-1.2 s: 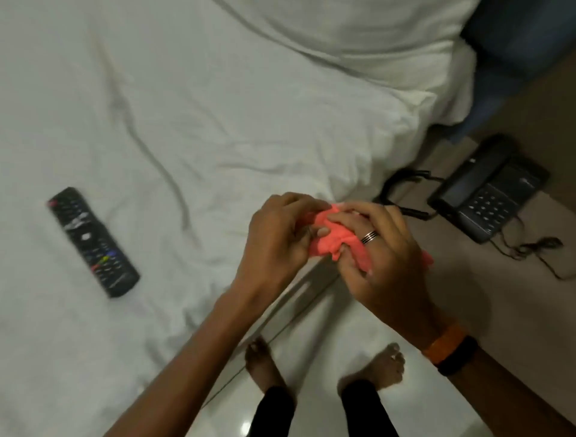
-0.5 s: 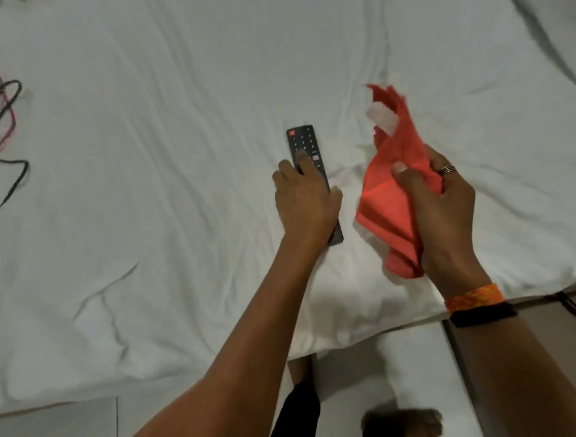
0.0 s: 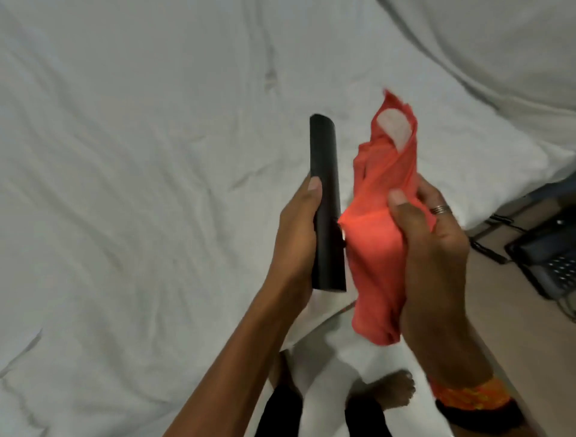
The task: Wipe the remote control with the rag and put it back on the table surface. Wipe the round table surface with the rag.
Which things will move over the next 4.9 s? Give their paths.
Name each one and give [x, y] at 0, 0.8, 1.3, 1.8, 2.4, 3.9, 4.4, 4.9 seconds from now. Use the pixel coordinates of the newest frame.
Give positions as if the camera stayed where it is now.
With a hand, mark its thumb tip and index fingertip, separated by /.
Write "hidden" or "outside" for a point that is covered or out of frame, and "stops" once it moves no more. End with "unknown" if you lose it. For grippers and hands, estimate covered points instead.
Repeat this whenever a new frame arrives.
black remote control: [328, 204] outside outside outside outside outside outside outside
orange-red rag: [383, 221] outside outside outside outside [544, 363] stops
left hand: [317, 182]/[343, 193] outside unknown
right hand: [396, 193]/[399, 169] outside unknown

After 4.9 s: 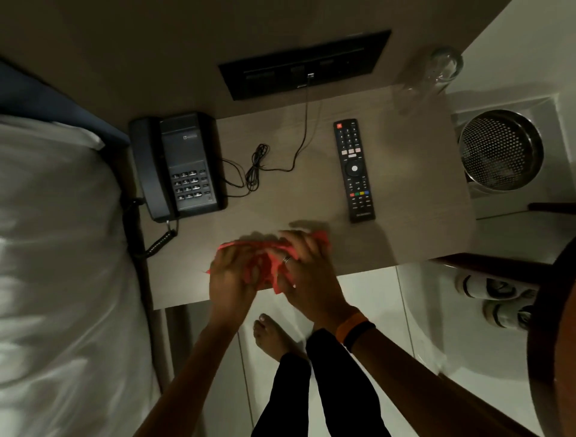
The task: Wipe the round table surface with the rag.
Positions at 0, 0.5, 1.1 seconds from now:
orange-red rag: [268, 259] [284, 252] outside
left hand: [261, 268]/[259, 254] [274, 266]/[271, 248] outside
right hand: [283, 267]/[273, 246] [293, 258]/[284, 240] outside

